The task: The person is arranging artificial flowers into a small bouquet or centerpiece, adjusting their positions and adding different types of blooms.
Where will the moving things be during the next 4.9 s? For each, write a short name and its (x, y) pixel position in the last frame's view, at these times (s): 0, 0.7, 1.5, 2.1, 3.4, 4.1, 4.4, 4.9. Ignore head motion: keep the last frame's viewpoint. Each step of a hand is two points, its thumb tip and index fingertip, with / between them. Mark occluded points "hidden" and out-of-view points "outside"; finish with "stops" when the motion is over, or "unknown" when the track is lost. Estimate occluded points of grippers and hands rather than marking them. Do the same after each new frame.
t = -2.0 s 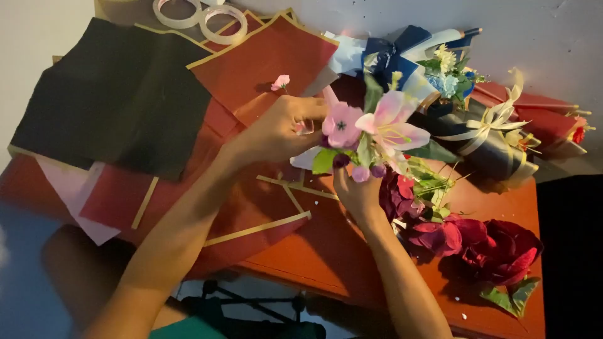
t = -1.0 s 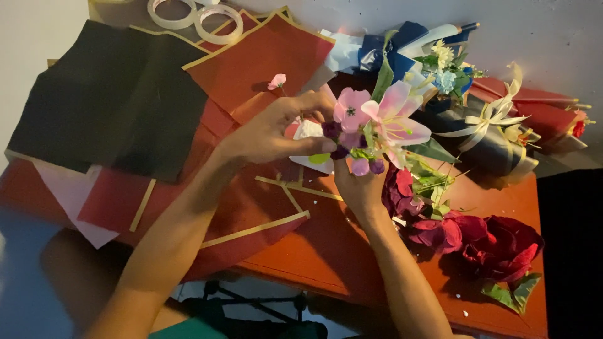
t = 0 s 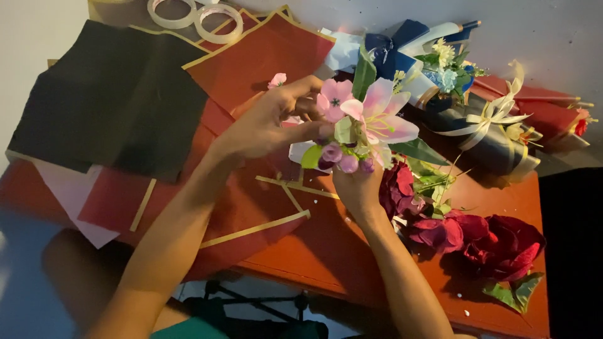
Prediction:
lily bouquet on a white foam base: (358, 127) (362, 129) (364, 126) (367, 126) (365, 128) (370, 126) (435, 113) (385, 121)
small red flower: hidden hidden hidden hidden (286, 114) (306, 99) (314, 93) (326, 84)
left hand: (336, 134)/(344, 106) (340, 152)/(338, 130) (344, 148)/(356, 99) (340, 156)/(351, 99) (320, 122)/(326, 120) (331, 134)/(329, 130) (299, 108)/(293, 100) (319, 88)/(321, 89)
right hand: (356, 136)/(365, 136) (361, 142)/(380, 143) (332, 137)/(349, 118) (328, 140)/(351, 117) (320, 146)/(352, 120) (353, 148)/(364, 141) (388, 132)/(385, 152) (356, 143)/(353, 140)

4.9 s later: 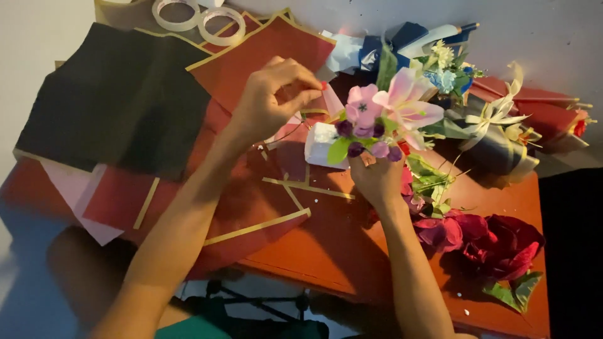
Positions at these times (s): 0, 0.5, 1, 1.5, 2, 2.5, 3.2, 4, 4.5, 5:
lily bouquet on a white foam base: (382, 122) (397, 118) (404, 115) (400, 119) (400, 120) (394, 125) (379, 126) stops
pink flower on a thin stem: hidden hidden (298, 77) (320, 18) (365, 55) (365, 92) (339, 116) (335, 101) (337, 104) (319, 116)
small red flower: (323, 86) (303, 85) stops
left hand: (316, 90)/(318, 91) (309, 87)/(288, 99) (316, 114)/(308, 117) (326, 95)/(327, 95) (337, 119)/(339, 116) (339, 129)/(338, 127) (330, 131)/(328, 129) (334, 131)/(332, 130) (331, 136)/(326, 136) (325, 136)/(318, 129)
right hand: (353, 144)/(351, 141) (364, 148)/(366, 144) (370, 147)/(375, 167) (363, 150)/(361, 142) (360, 153)/(360, 151) (353, 149)/(354, 158) (353, 152)/(347, 156) (352, 143)/(351, 154) stops

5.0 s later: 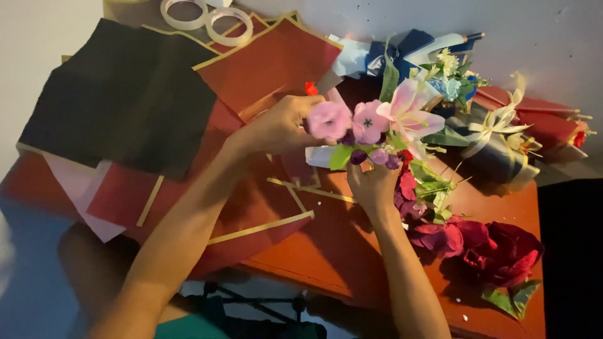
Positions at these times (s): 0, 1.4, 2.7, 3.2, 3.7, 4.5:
lily bouquet on a white foam base: (386, 129) (383, 131) (401, 137) (398, 139) (398, 136) (388, 132)
pink flower on a thin stem: (329, 121) (340, 136) (352, 93) (366, 96) (372, 137) (323, 94)
left hand: (334, 141)/(327, 133) (334, 140)/(326, 142) (340, 133)/(339, 132) (336, 138)/(338, 138) (338, 145)/(337, 141) (331, 140)/(332, 138)
right hand: (358, 152)/(354, 155) (357, 154)/(355, 151) (358, 157)/(360, 162) (352, 157)/(362, 167) (349, 152)/(357, 170) (355, 157)/(353, 159)

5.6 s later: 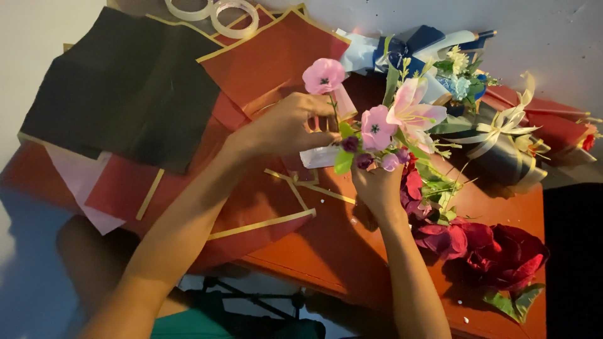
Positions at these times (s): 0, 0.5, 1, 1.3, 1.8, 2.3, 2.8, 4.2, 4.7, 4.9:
lily bouquet on a white foam base: (393, 130) (387, 129) (387, 129) (387, 129) (377, 130) stops
pink flower on a thin stem: (324, 77) (343, 140) (356, 140) (352, 129) (338, 130) (340, 100) (341, 101) (359, 84) (380, 87) (376, 89)
left hand: (335, 139)/(334, 138) (339, 136)/(347, 132) (341, 138)/(338, 138) (339, 138)/(340, 137) (340, 135)/(337, 132) (349, 136)/(345, 126) (343, 130)/(348, 123) (344, 126)/(351, 118) (363, 101)/(365, 80) (355, 102)/(360, 86)
right hand: (359, 150)/(354, 148) (346, 148)/(350, 144) (346, 146)/(354, 141) (344, 146)/(355, 139) (343, 152)/(355, 134) (338, 145)/(360, 122) (344, 147)/(362, 124) (344, 141)/(358, 127) (353, 143)/(360, 125) (352, 149)/(361, 126)

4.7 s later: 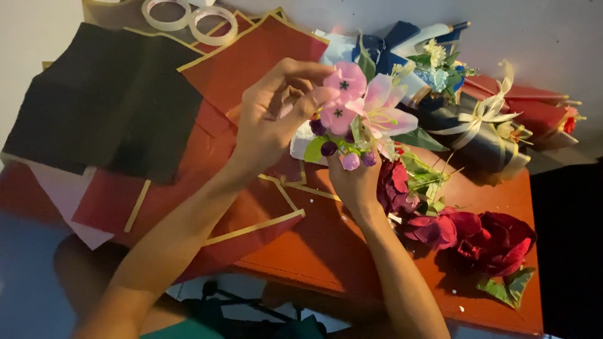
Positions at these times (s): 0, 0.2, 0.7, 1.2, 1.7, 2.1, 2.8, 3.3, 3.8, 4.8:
lily bouquet on a white foam base: (358, 123) (357, 124) (356, 123) (355, 121) (356, 121) (348, 120) (356, 118) (357, 122) (369, 132) (380, 133)
pink flower on a thin stem: (345, 83) (341, 86) (334, 84) (329, 86) (330, 85) (290, 87) (309, 78) (325, 107) (324, 74) (270, 42)
left hand: (329, 98)/(330, 77) (322, 99)/(325, 83) (318, 128)/(318, 116) (315, 140)/(321, 133) (313, 136)/(318, 130) (324, 156)/(329, 121) (319, 157)/(326, 124) (331, 120)/(330, 107) (332, 119)/(336, 96) (302, 83)/(310, 92)
right hand: (332, 141)/(337, 122) (333, 146)/(339, 124) (323, 136)/(342, 121) (324, 139)/(340, 126) (331, 139)/(344, 125) (337, 146)/(338, 132) (324, 156)/(334, 146) (326, 151)/(333, 154) (343, 164)/(331, 149) (352, 151)/(354, 149)

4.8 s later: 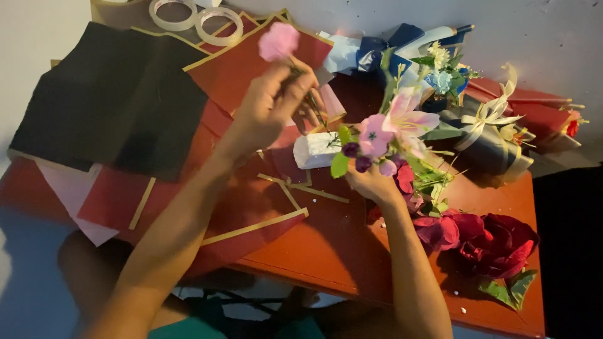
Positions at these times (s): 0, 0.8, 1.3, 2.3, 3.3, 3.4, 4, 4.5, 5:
lily bouquet on a white foam base: (384, 135) (378, 131) (378, 128) (377, 131) (373, 130) (372, 129) (375, 128) stops
pink flower on a thin stem: (279, 43) (314, 91) (295, 102) (345, 135) (322, 109) (342, 109) (318, 163) (337, 113) (336, 115)
left hand: (310, 84)/(317, 93) (331, 132)/(331, 125) (321, 138)/(321, 126) (328, 145)/(324, 143) (322, 140)/(319, 141) (324, 143)/(323, 144) (324, 149)/(321, 141) (329, 142)/(319, 143) (324, 146)/(316, 143)
right hand: (356, 153)/(358, 150) (365, 150)/(353, 149) (333, 178)/(328, 162) (336, 166)/(335, 155) (328, 162)/(329, 146) (328, 162)/(330, 145) stops

